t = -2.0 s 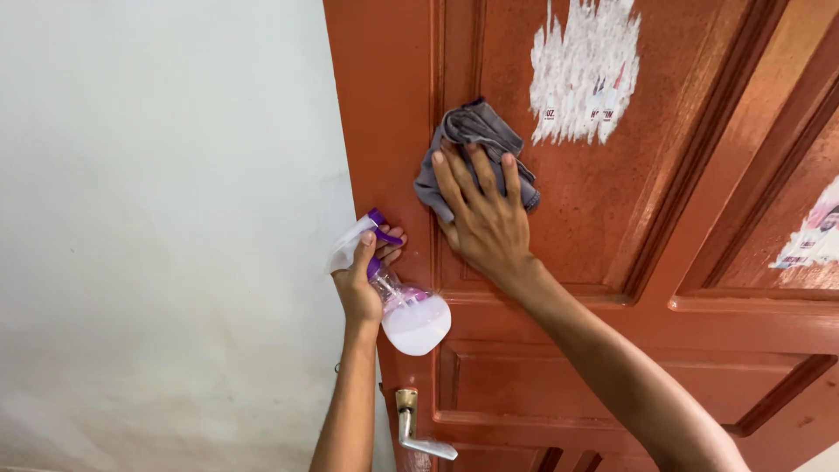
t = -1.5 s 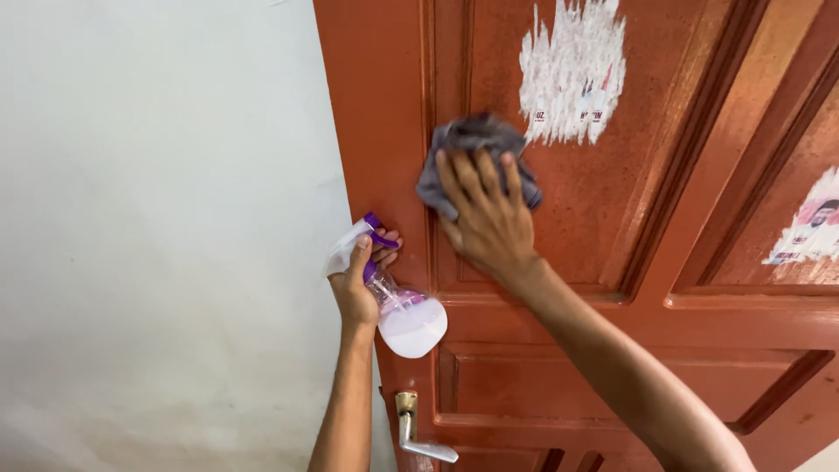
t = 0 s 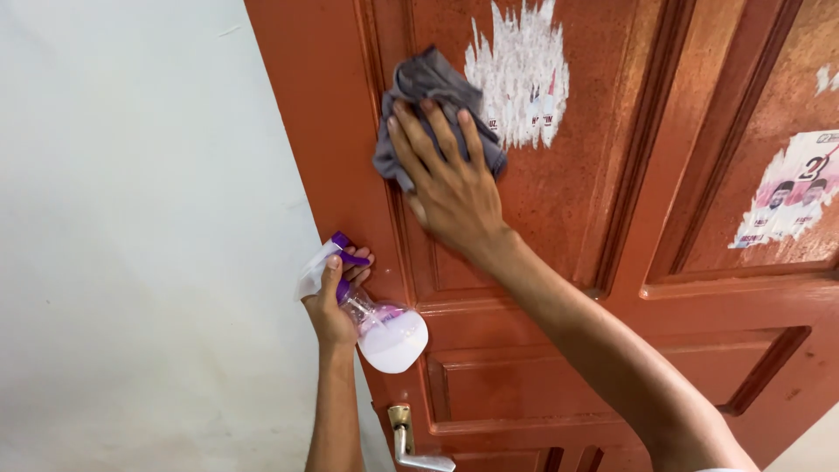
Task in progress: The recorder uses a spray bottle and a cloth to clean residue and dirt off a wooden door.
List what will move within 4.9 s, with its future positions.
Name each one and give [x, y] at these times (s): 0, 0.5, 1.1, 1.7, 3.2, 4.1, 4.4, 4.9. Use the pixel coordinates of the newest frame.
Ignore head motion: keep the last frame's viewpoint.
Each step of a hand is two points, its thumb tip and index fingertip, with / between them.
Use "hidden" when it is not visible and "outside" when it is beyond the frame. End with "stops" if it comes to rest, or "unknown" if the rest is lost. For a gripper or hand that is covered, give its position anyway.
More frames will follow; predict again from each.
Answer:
spray bottle with purple trigger: [366, 311] [369, 312] [386, 281] [392, 285] [389, 284] [393, 286] [416, 324] [468, 462]
gray cleaning cloth: [438, 115] [450, 122] [458, 183] [474, 161] [493, 166] [524, 202] [571, 244] [531, 403]
left hand: [334, 257]/[347, 250] [337, 253]/[352, 247] [366, 223]/[382, 218] [370, 225]/[383, 220] [370, 225]/[384, 219] [374, 226]/[388, 221] [411, 266]/[421, 259] [481, 398]/[483, 384]
right hand: [414, 190]/[394, 124] [416, 195]/[409, 134] [426, 228]/[427, 178] [431, 208]/[441, 151] [453, 208]/[464, 158] [488, 228]/[506, 182] [586, 251]/[580, 220] [578, 410]/[542, 391]

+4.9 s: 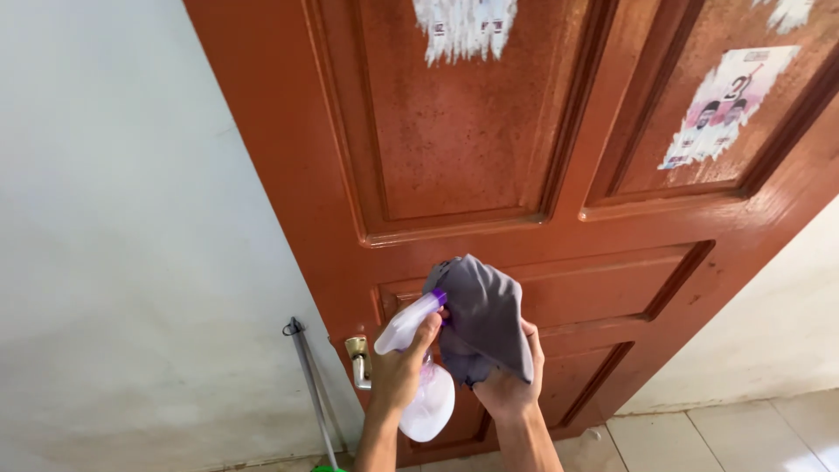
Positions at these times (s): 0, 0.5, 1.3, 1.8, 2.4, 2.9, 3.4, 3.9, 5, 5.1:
spray bottle with purple trigger: [422, 375] [422, 387] [421, 351] [407, 197] [411, 199] [415, 193] [415, 192] [416, 194] stops
gray cleaning cloth: [480, 317] [474, 328] [500, 287] [513, 67] [497, 42] [537, 20] [513, 33] [550, 36] [520, 56] [555, 29]
left hand: [433, 317]/[435, 304] [444, 331]/[448, 338] [434, 306]/[435, 296] [392, 135]/[401, 132] [400, 127]/[406, 132] [403, 122]/[407, 125] [403, 124]/[409, 127] [403, 124]/[407, 124] [396, 122]/[396, 118] [395, 126]/[395, 123]
right hand: [523, 319]/[490, 305] [512, 329]/[479, 318] [561, 298]/[530, 268] [467, 104]/[462, 51] [446, 97]/[439, 27] [469, 54]/outside [466, 83]/[463, 16] [485, 75]/[500, 12] [465, 125]/[458, 59] [488, 79]/[506, 10]

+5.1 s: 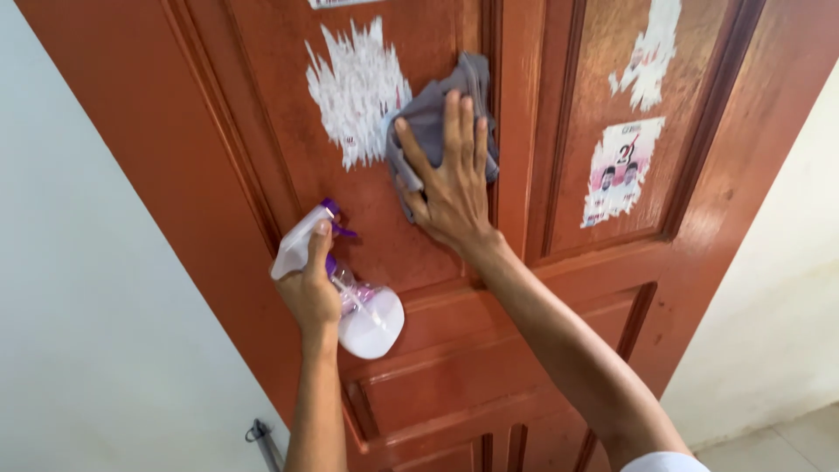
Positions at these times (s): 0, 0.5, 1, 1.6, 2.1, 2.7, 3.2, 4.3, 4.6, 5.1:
spray bottle with purple trigger: [349, 287] [385, 288] [426, 271] [465, 257] [460, 257] [456, 258] [455, 254] [457, 256] [457, 255] [442, 251]
gray cleaning cloth: [444, 131] [465, 137] [478, 141] [501, 150] [508, 121] [503, 136] [503, 141] [500, 138] [495, 138] [476, 140]
left hand: [319, 225]/[322, 220] [366, 224]/[367, 211] [406, 211]/[401, 205] [446, 201]/[436, 200] [440, 202]/[436, 199] [438, 201]/[436, 199] [438, 198]/[437, 196] [441, 199]/[442, 199] [443, 197]/[444, 199] [413, 201]/[412, 190]
right hand: [400, 173]/[398, 123] [422, 173]/[437, 119] [450, 183]/[456, 129] [479, 209]/[471, 157] [475, 184]/[474, 127] [472, 180]/[473, 132] [469, 184]/[474, 137] [473, 186]/[467, 141] [466, 179]/[462, 133] [452, 182]/[446, 132]

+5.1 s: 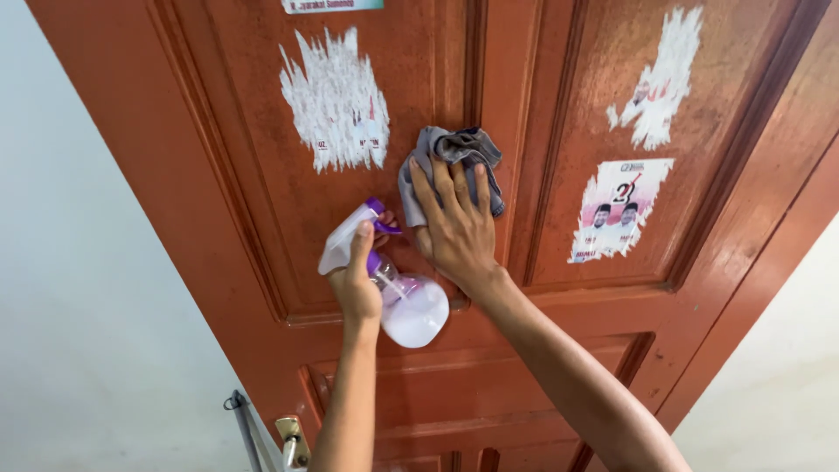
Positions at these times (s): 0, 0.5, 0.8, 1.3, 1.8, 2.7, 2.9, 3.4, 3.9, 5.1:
spray bottle with purple trigger: [391, 279] [375, 285] [343, 285] [280, 291] [283, 292] [280, 297] [285, 309] [333, 462] [327, 461] outside
gray cleaning cloth: [450, 173] [438, 171] [427, 177] [372, 180] [333, 145] [359, 219] [377, 296] [391, 398] [390, 412] [386, 426]
left hand: [365, 225]/[376, 213] [352, 224]/[365, 214] [328, 224]/[337, 215] [273, 231]/[295, 223] [270, 230]/[295, 227] [267, 236]/[294, 228] [270, 251]/[298, 242] [352, 412]/[363, 397] [350, 410]/[361, 413] [355, 430]/[357, 429]
right hand: [421, 211]/[417, 161] [405, 210]/[403, 163] [396, 208]/[395, 160] [343, 215]/[338, 169] [315, 198]/[291, 140] [343, 243]/[328, 208] [393, 301]/[390, 284] [425, 393]/[391, 371] [410, 422]/[386, 404] [421, 437]/[393, 421]

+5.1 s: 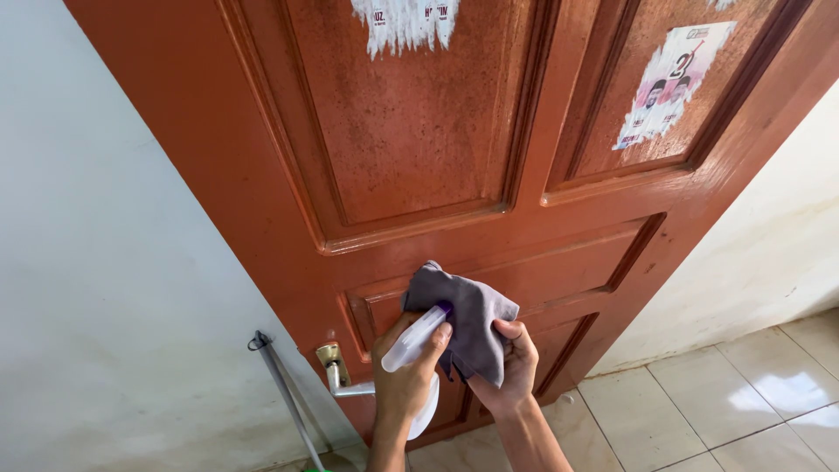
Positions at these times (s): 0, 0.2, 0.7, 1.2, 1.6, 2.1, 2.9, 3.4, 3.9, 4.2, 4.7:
spray bottle with purple trigger: [418, 375] [421, 378] [423, 353] [481, 271] [501, 205] [494, 178] [494, 171] [498, 160] [496, 149] [493, 152] [501, 149]
gray cleaning cloth: [463, 317] [465, 320] [496, 271] [518, 221] [614, 99] [588, 15] [582, 9] [591, 24] [591, 25] [599, 3] [591, 10]
left hand: [447, 325]/[444, 324] [444, 326]/[443, 326] [436, 309]/[436, 305] [512, 229]/[508, 224] [513, 142]/[509, 155] [498, 102]/[478, 97] [491, 84]/[475, 82] [502, 96]/[494, 74] [499, 68]/[489, 55] [495, 75]/[488, 61] [504, 68]/[500, 58]
right hand: [501, 320]/[470, 312] [501, 323]/[469, 313] [543, 276]/[502, 257] [535, 243]/[521, 186] [688, 102]/[631, 75] [521, 87]/outside [522, 75]/outside [525, 91]/[549, 2] [534, 75]/outside [536, 56]/outside [531, 62]/outside

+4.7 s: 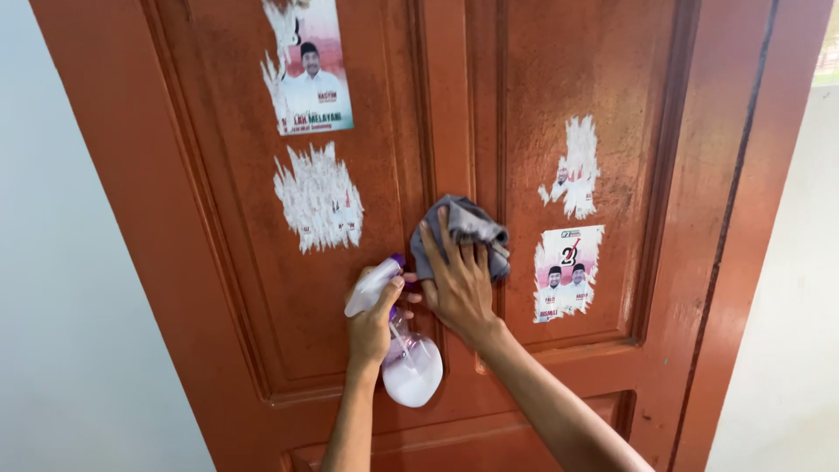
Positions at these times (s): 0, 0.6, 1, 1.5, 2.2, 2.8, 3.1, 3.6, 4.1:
gray cleaning cloth: [460, 239] [460, 227] [460, 232] [462, 226] [466, 223] [462, 233] [459, 225] [462, 232] [460, 216]
right hand: [428, 270]/[427, 223] [427, 260]/[424, 209] [428, 266]/[426, 217] [427, 263]/[424, 215] [430, 260]/[430, 211] [428, 261]/[428, 214] [426, 259]/[422, 210] [427, 263]/[426, 214] [426, 251]/[423, 199]

